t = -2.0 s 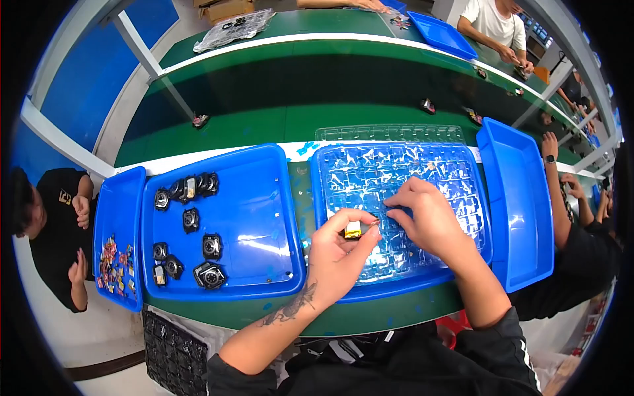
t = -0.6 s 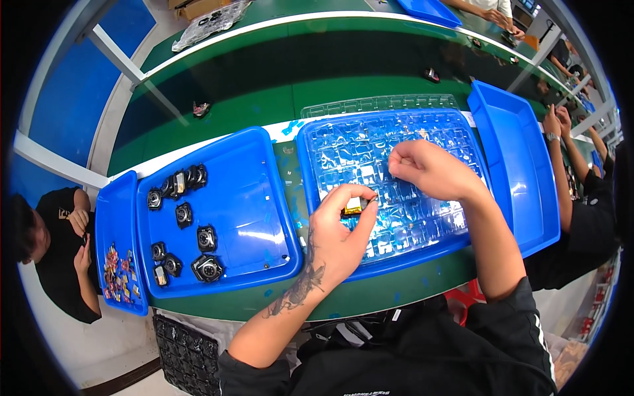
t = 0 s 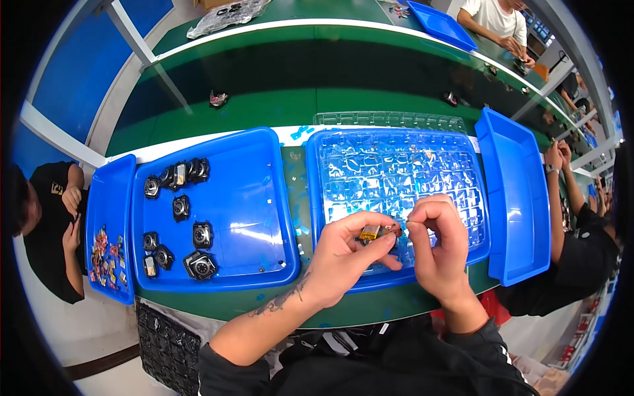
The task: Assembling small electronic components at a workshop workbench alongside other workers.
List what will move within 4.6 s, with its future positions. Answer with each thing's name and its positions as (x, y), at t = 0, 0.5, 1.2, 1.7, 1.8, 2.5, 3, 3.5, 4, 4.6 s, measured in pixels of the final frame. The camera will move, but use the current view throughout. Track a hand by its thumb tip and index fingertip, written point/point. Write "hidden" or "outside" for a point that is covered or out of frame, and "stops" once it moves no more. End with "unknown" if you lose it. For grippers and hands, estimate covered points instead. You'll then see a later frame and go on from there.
black watch module with yellow battery: (374, 234) (382, 238) (380, 238) (387, 228) (386, 228) (391, 232) (386, 231) (387, 235) (393, 231) (392, 91)
left hand: (389, 239)/(394, 226) (386, 236)/(396, 223) (391, 237)/(401, 224) (395, 242)/(403, 217) (394, 243)/(402, 216) (395, 249)/(406, 228) (396, 248)/(406, 226) (394, 249)/(382, 192) (394, 246)/(376, 199) unknown

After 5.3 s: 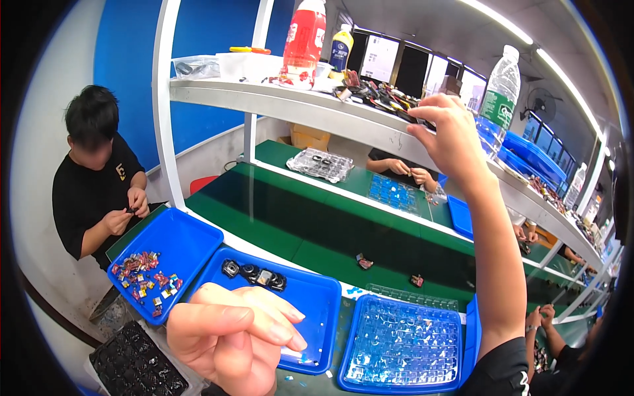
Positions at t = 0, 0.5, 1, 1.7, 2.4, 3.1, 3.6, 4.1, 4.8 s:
black watch module with red circuit board: (420, 121) (410, 156) (400, 321) (392, 342) (383, 348) (380, 350) (381, 351) (380, 349) (377, 344)
left hand: (234, 333)/(234, 305) (377, 248)/(382, 219) (397, 326)/(404, 313) (397, 347)/(394, 335) (391, 354)/(394, 339) (383, 357)/(385, 340) (384, 357)/(385, 345) (384, 355)/(384, 340) (381, 349)/(380, 336)
right hand: (414, 129)/(415, 112) (434, 179)/(436, 170) (423, 332)/(433, 320) (407, 339)/(411, 335) (398, 344)/(396, 345) (397, 358)/(398, 352) (393, 361)/(395, 358) (395, 357)/(395, 357) (413, 360)/(413, 357)

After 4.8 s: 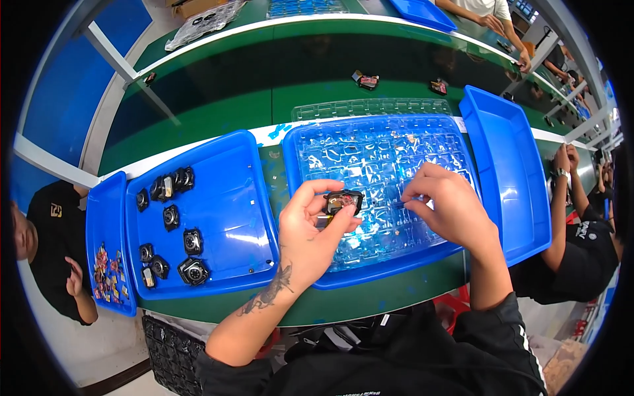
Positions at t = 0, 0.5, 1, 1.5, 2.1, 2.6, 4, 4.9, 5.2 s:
black watch module with red circuit board: (343, 203) (300, 176) (296, 181) (290, 168) (298, 170) (303, 179) (322, 189) (331, 202) (353, 203)
clear plastic compartment tray: (378, 178) (378, 178) (384, 175) (391, 174) (537, 147) (573, 188) (564, 167) hidden hidden
left hand: (351, 209)/(342, 187) (310, 179)/(296, 161) (304, 182)/(291, 164) (301, 168)/(287, 152) (309, 168)/(294, 150) (312, 181)/(300, 163) (335, 192)/(323, 167) (348, 204)/(342, 180) (365, 208)/(349, 185)
right hand: (411, 208)/(410, 203) (415, 206)/(413, 195) (443, 163)/(459, 154) (454, 140)/(465, 130) (581, 176)/(579, 170) (568, 242)/(573, 236) (569, 230)/(573, 220) unknown

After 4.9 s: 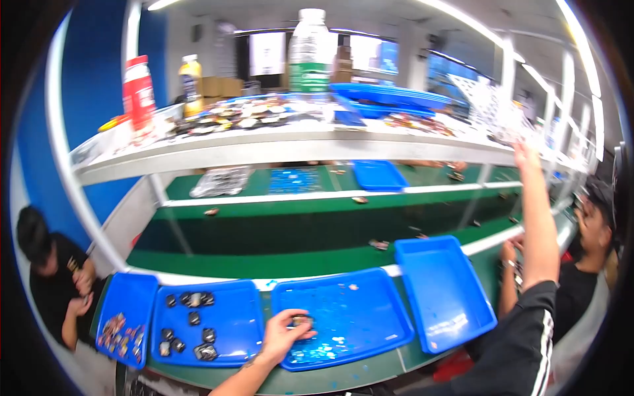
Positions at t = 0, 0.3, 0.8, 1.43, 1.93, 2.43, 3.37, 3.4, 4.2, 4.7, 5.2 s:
black watch module with red circuit board: (300, 323) (313, 324) (354, 332) (332, 334) (337, 335) (337, 334) (340, 328) (339, 329) (337, 335) stops
left hand: (310, 324)/(308, 311) (320, 326)/(312, 314) (357, 340)/(351, 318) (345, 343)/(334, 321) (345, 345)/(335, 324) (345, 343)/(334, 322) (347, 339)/(343, 318) (347, 339)/(344, 320) (345, 343)/(348, 334) (343, 341)/(345, 333) (349, 340)/(352, 332)
right hand: (543, 135)/(541, 137) (518, 137)/(516, 138) (365, 330)/(364, 318) (347, 337)/(344, 330) (347, 334)/(347, 327) (346, 335)/(345, 329) (351, 335)/(354, 331) (350, 334)/(353, 331) (352, 335)/(352, 334) (438, 311)/(439, 308) (396, 324)/(395, 322)

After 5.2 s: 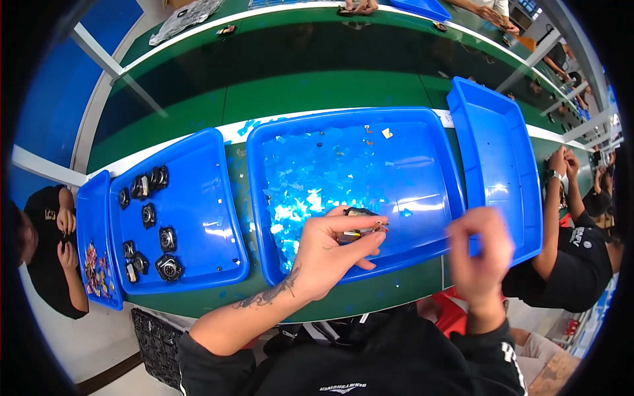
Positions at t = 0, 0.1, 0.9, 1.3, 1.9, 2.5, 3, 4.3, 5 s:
right hand: (457, 221)/(461, 221) (418, 229)/(424, 226) (400, 225)/(402, 220) (406, 231)/(398, 220) (391, 231)/(394, 222) (400, 222)/(402, 217) (394, 227)/(400, 220) (406, 225)/(407, 213) (404, 233)/(405, 224)

